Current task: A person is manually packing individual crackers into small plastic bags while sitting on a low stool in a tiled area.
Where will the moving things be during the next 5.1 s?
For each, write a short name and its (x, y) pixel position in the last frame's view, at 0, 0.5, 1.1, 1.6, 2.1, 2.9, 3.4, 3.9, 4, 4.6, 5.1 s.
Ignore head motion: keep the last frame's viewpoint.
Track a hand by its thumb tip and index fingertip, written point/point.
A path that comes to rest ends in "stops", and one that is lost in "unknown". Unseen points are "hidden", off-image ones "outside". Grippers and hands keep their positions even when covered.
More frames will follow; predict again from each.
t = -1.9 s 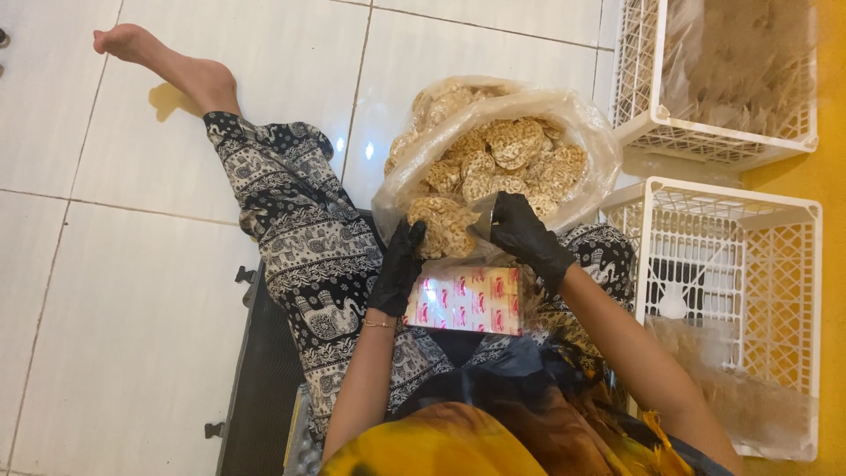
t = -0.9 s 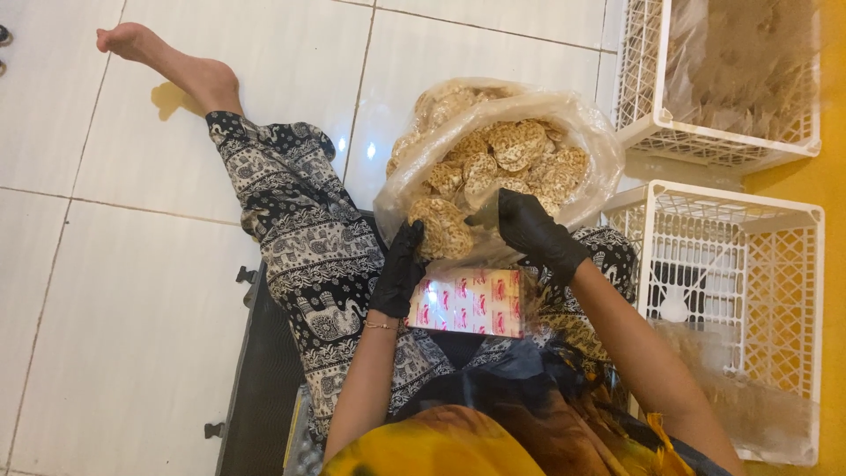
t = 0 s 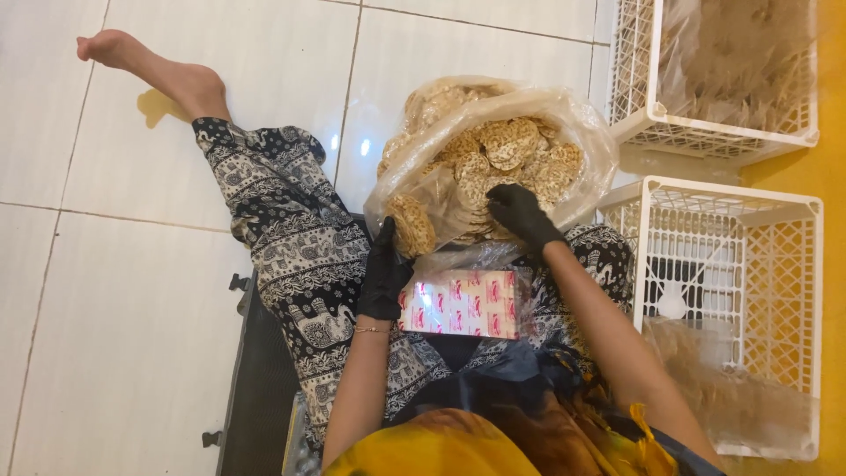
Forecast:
small clear plastic bag of crackers: (419, 223) (424, 221) (426, 225) (430, 225) (431, 224) (424, 216) (422, 223) (425, 220) (428, 220) (433, 217) (433, 213)
round golden cracker: hidden (484, 186) (485, 199) (449, 214) (438, 217) hidden hidden hidden hidden hidden hidden
left hand: (393, 207)/(404, 207) (395, 210)/(402, 206) (402, 215)/(402, 209) (406, 225)/(404, 213) (415, 220)/(410, 202) (400, 211)/(402, 202) (397, 226)/(393, 218) (407, 214)/(405, 213) (409, 213)/(408, 214) (417, 204)/(417, 209) (418, 202)/(418, 202)
right hand: (486, 205)/(485, 194) (471, 198)/(476, 188) (502, 198)/(510, 198) (468, 215)/(470, 210) (457, 213)/(463, 205) (544, 164)/(542, 152) (554, 157)/(558, 149) (522, 185)/(534, 137) (508, 180)/(534, 132) (481, 187)/(485, 164) (480, 190)/(471, 175)

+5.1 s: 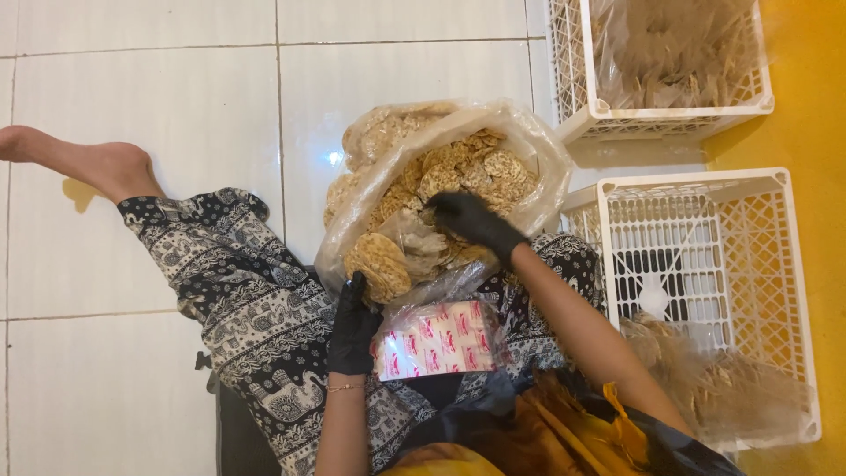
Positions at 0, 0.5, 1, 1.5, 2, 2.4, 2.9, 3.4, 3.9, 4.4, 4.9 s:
irregular golden cracker: hidden hidden hidden hidden (488, 154) (483, 162) (457, 200) (446, 230) (443, 241) (421, 250) (412, 260)
left hand: (366, 255)/(370, 252) (361, 254)/(366, 249) (357, 260)/(364, 250) (358, 258)/(366, 250) (361, 253)/(366, 244) (359, 257)/(365, 248) (353, 268)/(349, 256) (356, 270)/(350, 252) (370, 270)/(364, 250) (384, 281)/(367, 253) (387, 284)/(366, 255)
right hand: (437, 221)/(425, 207) (458, 165)/(484, 130) (455, 172)/(469, 130) (469, 168)/(478, 148) (472, 168)/(481, 147) (495, 174)/(489, 150) (483, 215)/(469, 184) (461, 237)/(449, 210) (449, 246)/(437, 229) (432, 261)/(419, 233) (429, 278)/(403, 245)

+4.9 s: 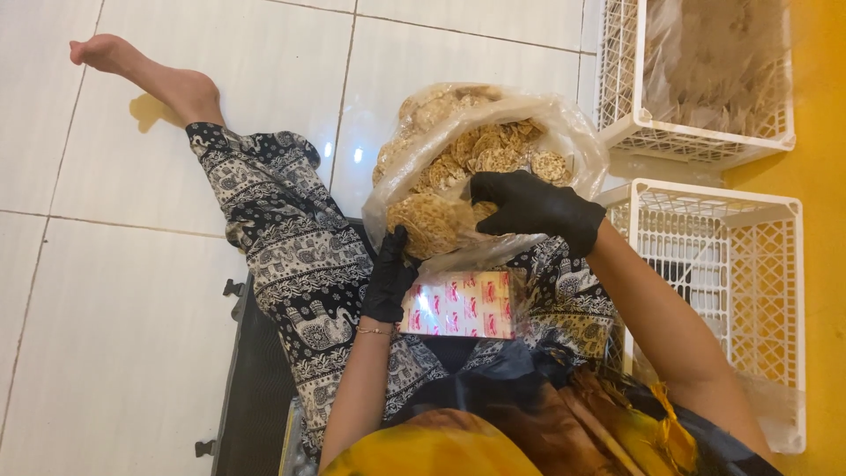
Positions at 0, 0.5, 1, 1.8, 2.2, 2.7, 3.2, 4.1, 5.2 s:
small clear plastic bag of crackers: (434, 222) (434, 219) (431, 219) (423, 220) (421, 223) (427, 228) (425, 221) (434, 244) (409, 224)
left hand: (420, 250)/(404, 219) (405, 222)/(408, 214) (402, 228)/(408, 219) (402, 228)/(413, 225) (402, 220)/(412, 224) (409, 221)/(419, 223) (410, 230)/(408, 227) (414, 254)/(442, 257) (422, 239)/(403, 217)
right hand: (483, 228)/(462, 198) (483, 201)/(470, 179) (479, 204)/(465, 185) (482, 172)/(473, 148) (503, 175)/(501, 158) (454, 220)/(447, 197) (482, 179)/(483, 165) (435, 257)/(429, 231) (494, 210)/(490, 196)

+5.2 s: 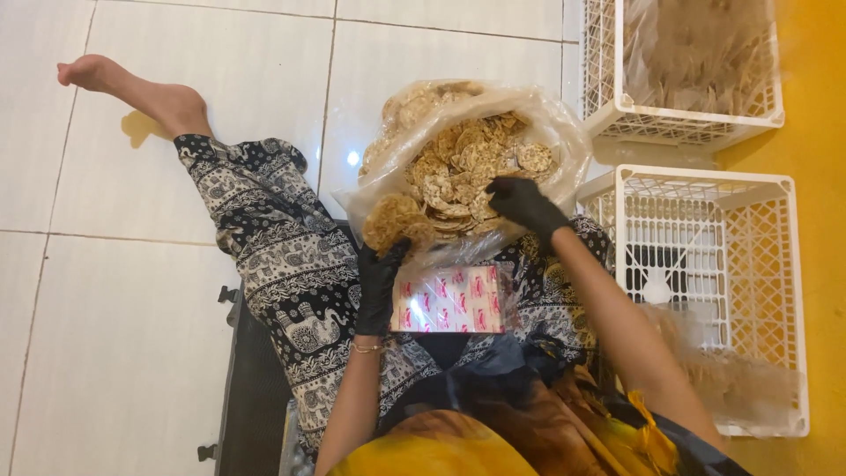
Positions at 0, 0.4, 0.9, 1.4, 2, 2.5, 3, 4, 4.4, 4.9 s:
small clear plastic bag of crackers: (397, 223) (397, 223) (405, 223) (408, 223) (424, 224) (434, 237) (440, 248) (438, 254) (435, 248) (451, 249)
round golden cracker: hidden hidden hidden hidden (489, 138) (441, 220) (437, 244) hidden hidden hidden
left hand: (410, 238)/(391, 217) (412, 238)/(391, 220) (417, 240)/(399, 220) (421, 239)/(403, 220) (435, 248)/(414, 227) (428, 257)/(412, 236) (413, 259)/(408, 241) (442, 276)/(430, 253) (436, 277)/(423, 248) (432, 260)/(437, 253)
right hand: (486, 206)/(481, 192) (475, 216)/(477, 203) (478, 189)/(477, 184) (437, 199)/(460, 185) (484, 149)/(502, 133) (446, 209)/(441, 202) (464, 234)/(458, 231) (446, 252)/(442, 248) (449, 252)/(446, 235) (462, 255)/(456, 221)

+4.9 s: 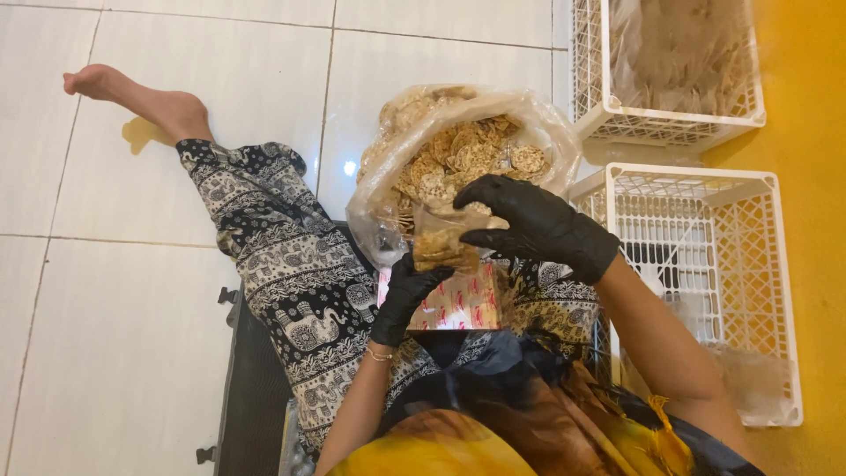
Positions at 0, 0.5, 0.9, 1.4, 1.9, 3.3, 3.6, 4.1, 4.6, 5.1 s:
small clear plastic bag of crackers: (447, 239) (491, 258) (501, 270) (500, 338) (465, 342) (481, 256) (485, 254) (493, 314) (480, 316) (467, 267)
left hand: (429, 253)/(434, 246) (496, 277)/(480, 248) (496, 300)/(488, 276) (499, 350)/(484, 317) (463, 367)/(455, 325) (489, 284)/(467, 260) (492, 282)/(471, 259) (508, 320)/(477, 289) (491, 314)/(465, 281) (464, 298)/(450, 264)
right hand: (458, 240)/(451, 208) (513, 250)/(516, 237) (541, 248)/(521, 222) (526, 297)/(483, 283) (503, 322)/(461, 296) (497, 205)/(515, 206) (510, 204)/(515, 202) (534, 255)/(507, 241) (528, 241)/(538, 243) (508, 239)/(492, 231)

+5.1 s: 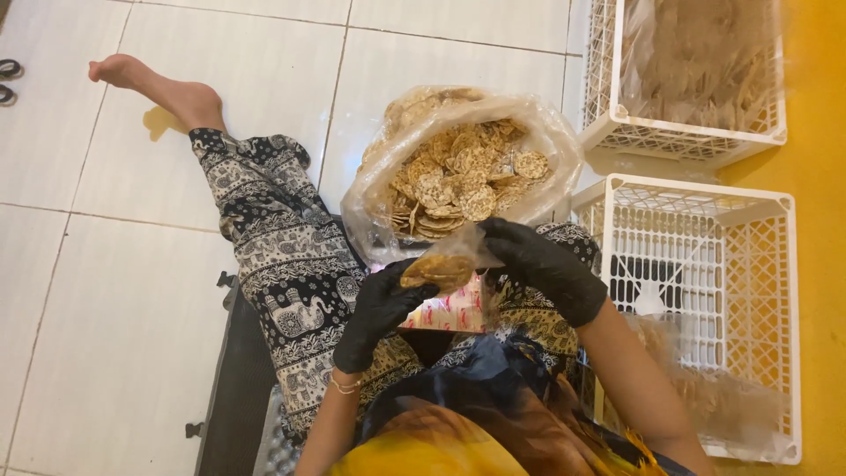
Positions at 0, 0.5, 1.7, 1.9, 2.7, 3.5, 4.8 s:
small clear plastic bag of crackers: (444, 267) (454, 267) (448, 269) (444, 265) (442, 275) (442, 268) (446, 324)
left hand: (439, 297)/(429, 263) (428, 293)/(432, 261) (418, 286)/(420, 256) (414, 284)/(419, 253) (430, 306)/(426, 265) (421, 300)/(416, 267) (429, 335)/(435, 310)
right hand: (484, 242)/(474, 233) (478, 257)/(477, 234) (493, 248)/(484, 233) (484, 250)/(480, 230) (505, 264)/(490, 233) (492, 255)/(480, 211) (486, 288)/(484, 289)

